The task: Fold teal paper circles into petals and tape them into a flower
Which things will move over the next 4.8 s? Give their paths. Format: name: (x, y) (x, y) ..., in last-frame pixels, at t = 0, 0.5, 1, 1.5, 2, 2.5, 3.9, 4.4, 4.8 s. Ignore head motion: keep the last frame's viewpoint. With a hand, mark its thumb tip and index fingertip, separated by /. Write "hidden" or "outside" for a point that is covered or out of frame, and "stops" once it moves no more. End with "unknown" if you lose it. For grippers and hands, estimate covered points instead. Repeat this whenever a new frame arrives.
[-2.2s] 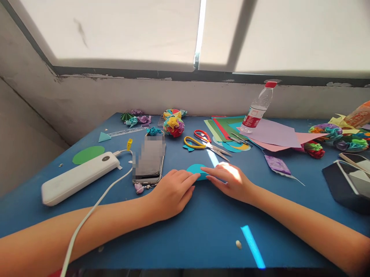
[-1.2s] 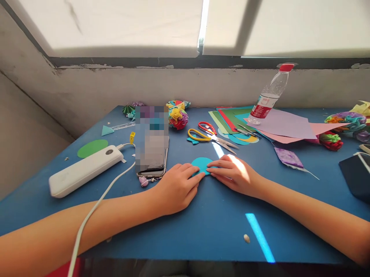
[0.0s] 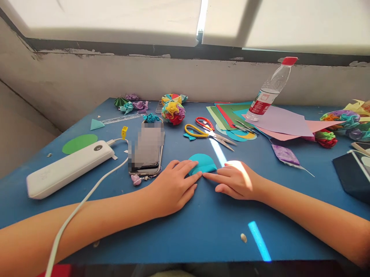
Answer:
teal paper circle: (202, 164) (202, 163) (196, 160) (203, 182) (198, 171) (196, 175) (192, 163) (192, 162) (196, 162)
left hand: (196, 186)/(203, 176) (195, 185)/(193, 181) (192, 181)/(200, 166) (194, 187)/(204, 174) (187, 182)/(195, 176) (182, 176)/(182, 180) (192, 181)/(196, 170) (192, 181)/(194, 170) (190, 179)/(188, 173)
right hand: (216, 188)/(204, 175) (217, 176)/(224, 177) (211, 167)/(206, 165) (205, 156)/(206, 166) (198, 163)/(197, 157) (203, 187)/(212, 180) (196, 158)/(200, 160) (199, 158)/(202, 162) (195, 162)/(195, 158)

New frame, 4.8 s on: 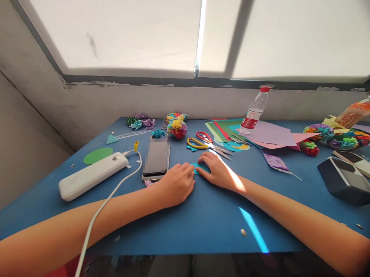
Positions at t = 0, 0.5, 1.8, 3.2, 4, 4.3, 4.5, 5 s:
teal paper circle: (199, 168) (196, 163) (198, 176) (197, 169) (199, 173) stops
left hand: (195, 182)/(193, 178) (192, 177)/(194, 164) (200, 168)/(201, 169) (200, 171)/(205, 172) (205, 176)/(201, 181) (204, 176)/(200, 179) (204, 176)/(200, 178) (203, 177)/(200, 182)
right hand: (198, 168)/(198, 165) (201, 169)/(197, 167) (210, 177)/(204, 178) (203, 172)/(203, 172) (204, 171)/(208, 176) (203, 172)/(204, 177) (202, 172)/(204, 177) (202, 177)/(202, 177)

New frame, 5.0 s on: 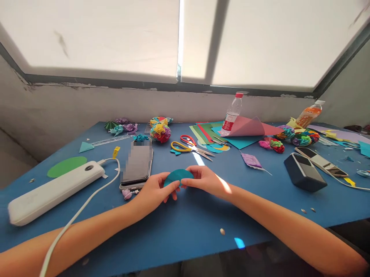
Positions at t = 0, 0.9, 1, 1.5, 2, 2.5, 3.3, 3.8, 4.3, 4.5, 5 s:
teal paper circle: (179, 178) (180, 176) (179, 175) (176, 184) (176, 175) (179, 179) (177, 181) (180, 183) (178, 185) stops
left hand: (182, 181)/(181, 185) (182, 179)/(180, 183) (180, 174)/(179, 180) (183, 187)/(182, 184) (178, 176)/(177, 176) (171, 173)/(177, 172) (180, 182)/(179, 177) (179, 181)/(180, 179) stops
right hand: (181, 181)/(182, 180) (182, 180)/(184, 181) (183, 173)/(184, 179) (179, 171)/(176, 167) (181, 178)/(177, 179) (190, 177)/(182, 178) (183, 176)/(183, 179) (183, 177)/(182, 179) (182, 180)/(181, 183) (182, 180)/(181, 184) (183, 181)/(183, 186)

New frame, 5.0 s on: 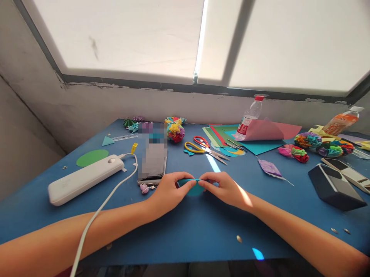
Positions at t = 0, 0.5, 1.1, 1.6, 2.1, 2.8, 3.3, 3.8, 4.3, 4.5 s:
teal paper circle: (194, 187) (195, 191) (201, 183) (203, 184) (198, 185) (197, 190) (194, 185) (196, 181) (198, 176) (198, 176)
left hand: (196, 181)/(196, 183) (196, 183)/(196, 189) (195, 178)/(186, 193) (197, 180)/(192, 191) (193, 185)/(197, 176) (192, 187)/(198, 190) (194, 179)/(188, 194) (196, 181)/(188, 194) (196, 181)/(192, 195) (195, 180)/(191, 192)
right hand: (200, 182)/(198, 188) (201, 184)/(198, 187) (205, 172)/(209, 178) (206, 170)/(207, 179) (204, 171)/(197, 175) (200, 192)/(192, 180) (200, 180)/(198, 186) (203, 174)/(201, 179) (205, 169)/(202, 173) (205, 172)/(199, 171)

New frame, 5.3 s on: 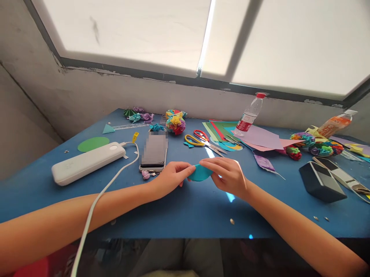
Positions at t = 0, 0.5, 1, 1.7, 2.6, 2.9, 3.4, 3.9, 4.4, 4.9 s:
left hand: (198, 168)/(195, 178) (197, 171)/(196, 176) (196, 171)/(198, 177) (197, 171)/(200, 174) (198, 189)/(210, 171) (190, 178)/(201, 170) (188, 174)/(199, 170) (188, 169)/(195, 169) (190, 174)/(194, 178) (190, 176)/(193, 182)
right hand: (214, 168)/(200, 166) (211, 170)/(198, 168) (211, 170)/(198, 167) (210, 172)/(195, 169) (205, 177)/(198, 172) (202, 180)/(197, 172) (196, 175)/(193, 169) (198, 172)/(196, 174) (199, 177)/(197, 174) (199, 176)/(197, 174)

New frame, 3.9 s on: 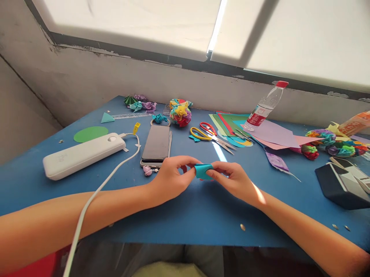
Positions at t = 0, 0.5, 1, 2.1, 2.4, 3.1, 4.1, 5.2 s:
teal paper circle: (203, 172) (206, 181) (207, 181) (209, 178) (212, 173) (206, 167) (206, 168) (211, 181)
left hand: (195, 168)/(204, 168) (197, 173)/(202, 178) (197, 175)/(201, 182) (203, 177)/(204, 182) (202, 176)/(206, 179) (203, 179)/(201, 179) (207, 190)/(216, 182) (204, 184)/(218, 173)
right hand: (207, 172)/(204, 173) (209, 178)/(206, 174) (208, 176)/(206, 174) (209, 175)/(207, 175) (216, 175)/(210, 171) (214, 169)/(214, 181) (210, 173)/(211, 185) (213, 171)/(219, 185)

